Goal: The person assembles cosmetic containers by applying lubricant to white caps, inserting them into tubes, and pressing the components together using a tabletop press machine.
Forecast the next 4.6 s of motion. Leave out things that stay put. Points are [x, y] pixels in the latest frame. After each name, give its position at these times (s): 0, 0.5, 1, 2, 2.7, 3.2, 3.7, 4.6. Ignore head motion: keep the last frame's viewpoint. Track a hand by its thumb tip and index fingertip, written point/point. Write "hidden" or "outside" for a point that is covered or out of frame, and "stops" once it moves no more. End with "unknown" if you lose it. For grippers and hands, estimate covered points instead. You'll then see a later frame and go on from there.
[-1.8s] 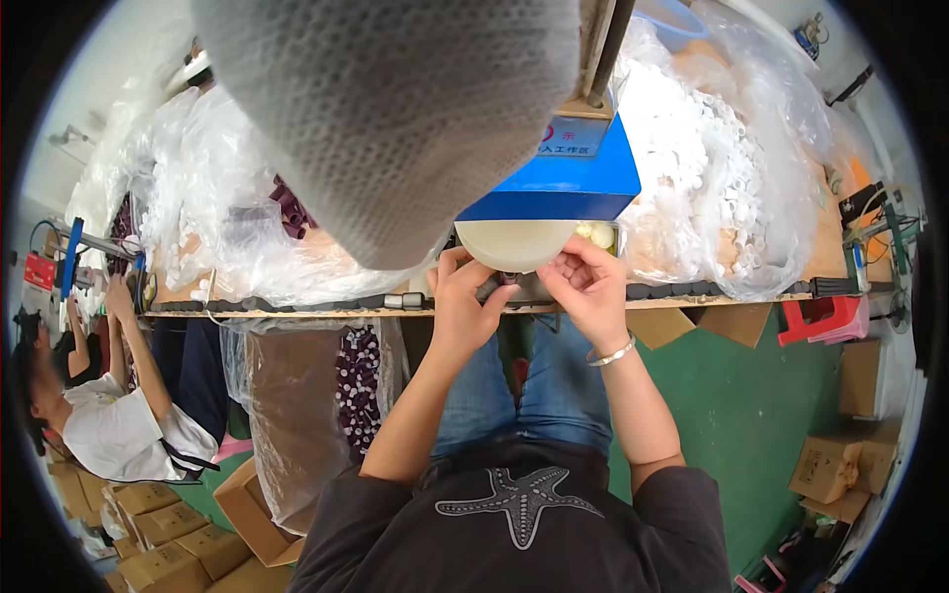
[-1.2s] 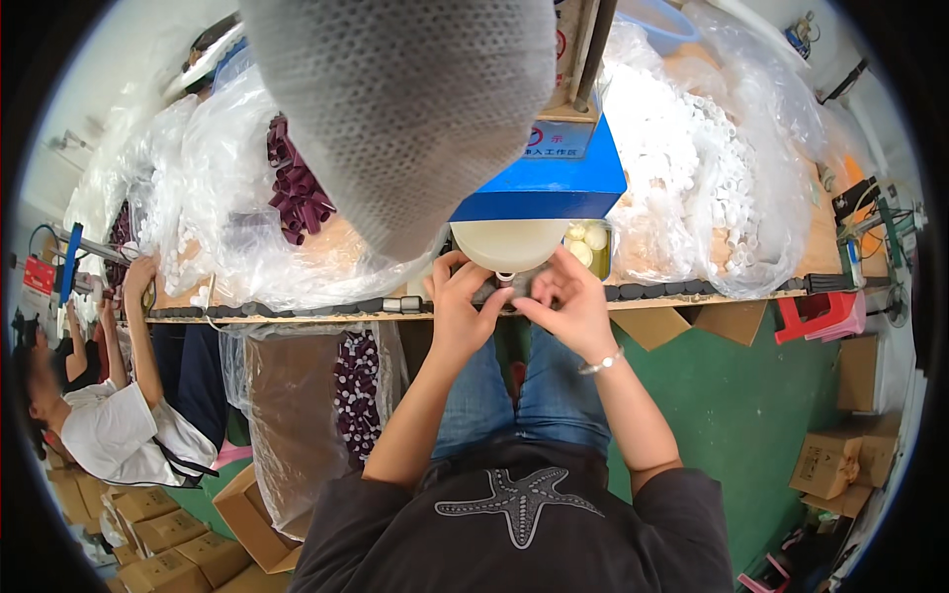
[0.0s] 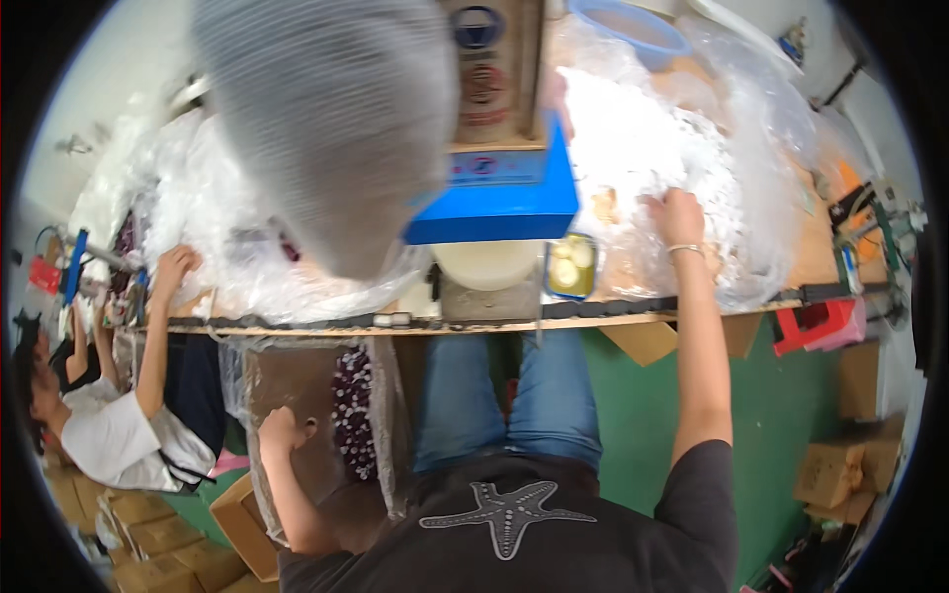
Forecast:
maroon plastic tube: hidden hidden [377, 247] [465, 304] [418, 293] [422, 291] [453, 284] [391, 468]
small white plastic insert: hidden [658, 211] [498, 295] hidden [492, 296] [491, 296] [492, 297] [641, 370]
left hand: [307, 425]/[295, 421] [366, 204]/[355, 188] [382, 261]/[373, 236] [482, 313]/[487, 284] [420, 304]/[410, 268] [428, 303]/[418, 272] [460, 295]/[452, 263] [385, 480]/[429, 479]
right hand: [651, 204]/[661, 201] [653, 216]/[656, 203] [499, 302]/[508, 299] [635, 292]/[636, 283] [491, 308]/[507, 302] [492, 308]/[500, 299] [494, 309]/[499, 297] [650, 359]/[645, 362]

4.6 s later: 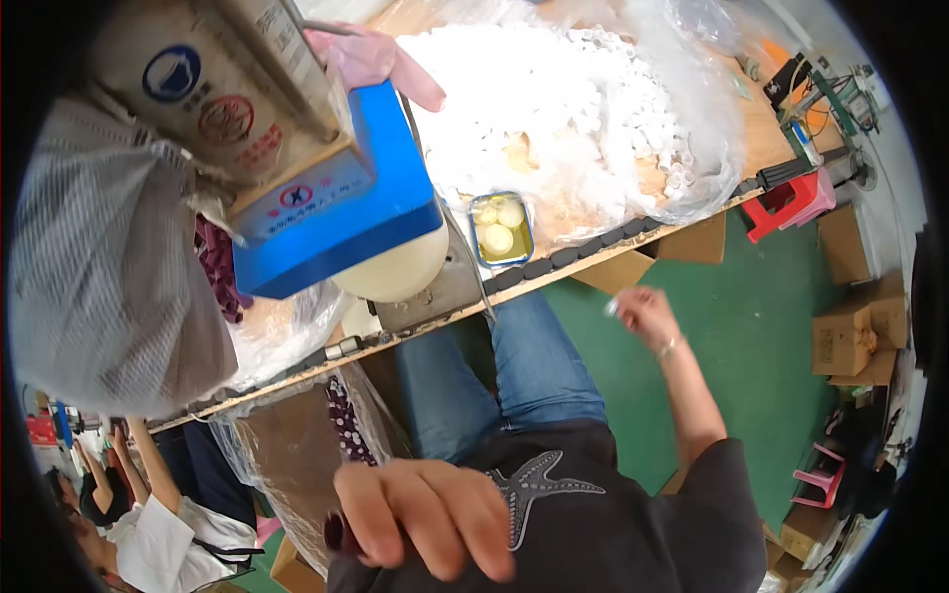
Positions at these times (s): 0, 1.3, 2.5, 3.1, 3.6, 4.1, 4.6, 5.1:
maroon plastic tube: [340, 532] [330, 365] [414, 303] [417, 300] [418, 297] [422, 298] [426, 299] [405, 305]
small white plastic insert: [612, 308] [426, 297] hidden hidden hidden hidden hidden hidden
white plastic cap: hidden hidden hidden [509, 226] [466, 248] [422, 293] [423, 291] [407, 295]
left hand: [343, 542]/[375, 535] [341, 378]/[321, 346] [429, 305]/[417, 284] [428, 297]/[416, 281] [433, 296]/[414, 295] [434, 296]/[415, 294] [433, 313]/[393, 297] [425, 301]/[406, 286]
right hand: [618, 294]/[614, 298] [437, 295]/[431, 281] [648, 158]/[649, 153] [512, 241]/[513, 239] [473, 253]/[472, 245] [434, 277]/[431, 239] [467, 312]/[465, 271] [540, 193]/[541, 186]

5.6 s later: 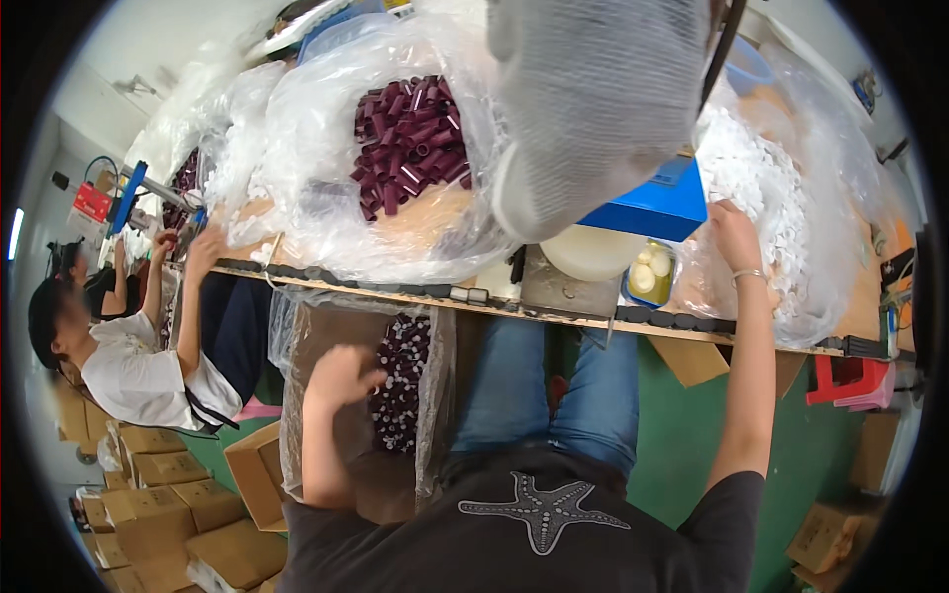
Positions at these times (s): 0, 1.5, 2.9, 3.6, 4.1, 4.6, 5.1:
white plastic cap: hidden hidden [702, 267] [645, 260] [571, 281] [566, 279] [562, 277]
left hand: [375, 368]/[363, 362] [577, 289]/[568, 274] [570, 294]/[567, 277] [577, 296]/[572, 278] [567, 297]/[572, 271] [567, 313]/[552, 273] [565, 292]/[558, 264]
right hand: [719, 220]/[709, 210] [675, 324]/[685, 301] [699, 273]/[698, 259] [653, 264]/[653, 259] [572, 284]/[581, 272] [611, 350]/[640, 303] [699, 217]/[704, 211]

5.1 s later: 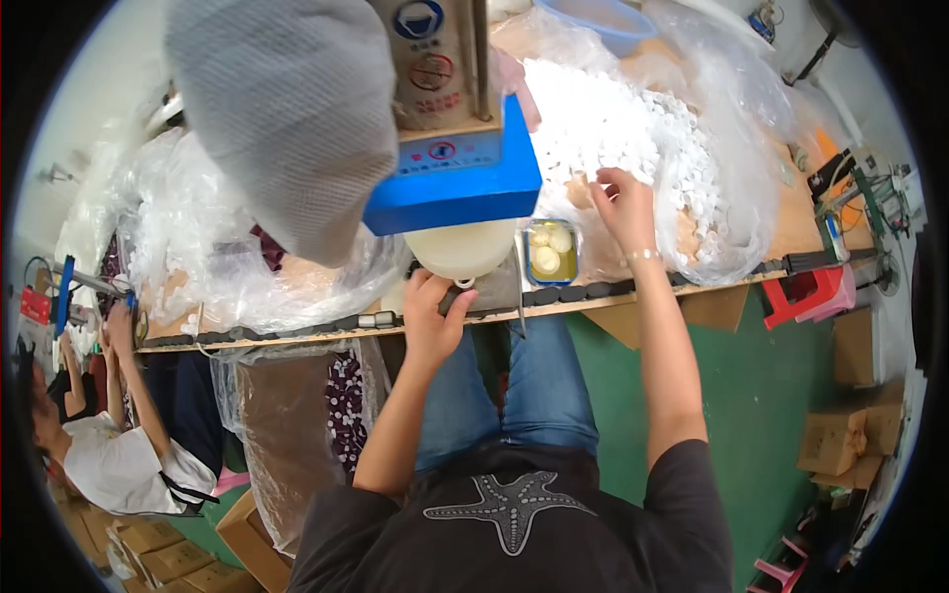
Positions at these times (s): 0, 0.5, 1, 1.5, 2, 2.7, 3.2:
maroon plastic tube: hidden hidden hidden [353, 275] [422, 295] [466, 290] [463, 294]
left hand: [471, 295]/[457, 270] [316, 414]/[305, 410] [316, 232]/[313, 209] [358, 279]/[349, 255] [438, 296]/[426, 276] [482, 301]/[470, 284] [479, 302]/[470, 287]
right hand: [594, 188]/[598, 180] [600, 179]/[603, 168] [473, 292]/[486, 286] [478, 293]/[483, 282] [475, 297]/[486, 286] [521, 342]/[522, 327] [556, 333]/[559, 320]

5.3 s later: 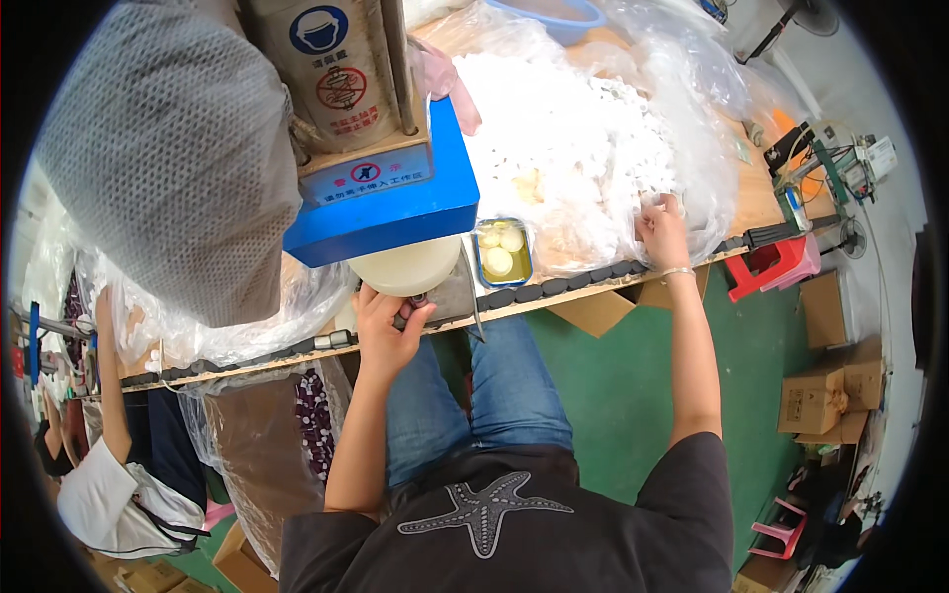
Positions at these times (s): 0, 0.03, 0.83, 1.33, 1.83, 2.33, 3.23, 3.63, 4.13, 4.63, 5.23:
maroon plastic tube: [411, 305] [411, 305] [414, 303] [418, 299] [415, 302] [404, 318] [382, 351] [327, 390] [323, 371] outside hidden
white plastic cap: hidden hidden [519, 247] [499, 243] [424, 294] [406, 305] [372, 327] [314, 370] [313, 360] outside hidden
left hand: [427, 308]/[422, 295] [427, 308]/[422, 296] [427, 306]/[421, 297] [430, 307]/[424, 295] [427, 308]/[425, 293] [425, 328]/[394, 295] [388, 359]/[392, 343] [333, 396]/[334, 371] [335, 385]/[330, 361] outside unknown
right hand: [640, 224]/[645, 219] [641, 222]/[646, 218] [521, 267]/[518, 260] [501, 257]/[502, 247] [421, 302]/[425, 274] [502, 356]/[502, 323] [542, 167]/[542, 166] [545, 167]/[545, 161] [619, 209]/[623, 201] [618, 205]/[624, 199] [627, 200]/[640, 196]

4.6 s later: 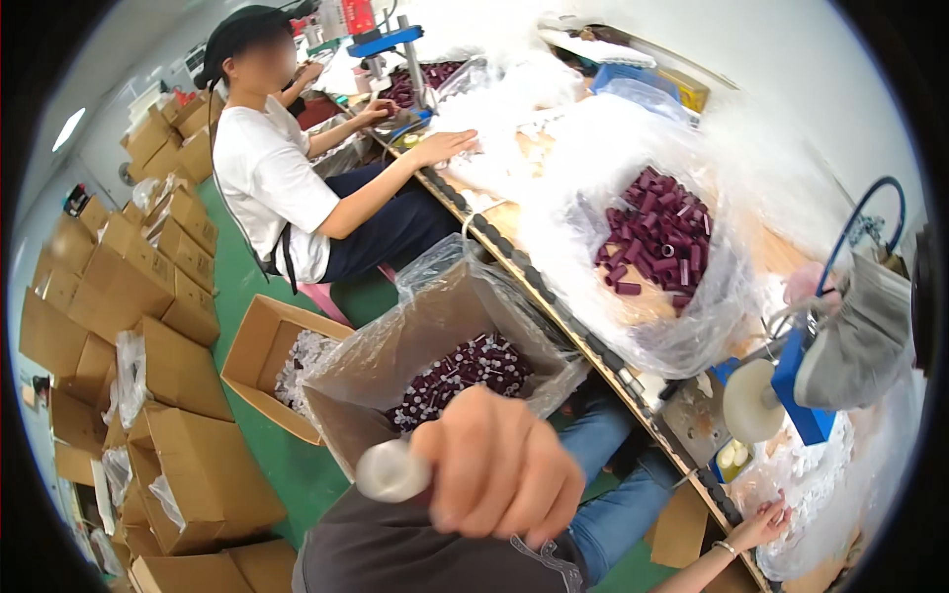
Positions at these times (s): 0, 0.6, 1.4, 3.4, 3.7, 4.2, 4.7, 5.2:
maroon plastic tube: [426, 474] [296, 393] [514, 293] hidden hidden hidden hidden hidden
maroon plastic tube: hidden hidden hidden [680, 407] [685, 415] [676, 421] [688, 431] [689, 426]
white plastic cap: [389, 471] [267, 384] [516, 269] hidden hidden hidden hidden hidden
white plastic cap: hidden hidden hidden hidden hidden hidden [791, 522] [726, 453]
left hand: [439, 483]/[462, 503] [304, 400]/[319, 427] [500, 286]/[532, 284] [673, 414]/[691, 401] [690, 431]/[693, 417] [687, 435]/[686, 422] [688, 441]/[698, 422] [687, 436]/[697, 420]
right hand: [783, 501]/[786, 502] [786, 504]/[791, 510] [783, 505]/[785, 506] [698, 481]/[724, 468] [752, 512]/[761, 507] [785, 521]/[789, 520] [784, 523]/[792, 517] [726, 461]/[731, 458]

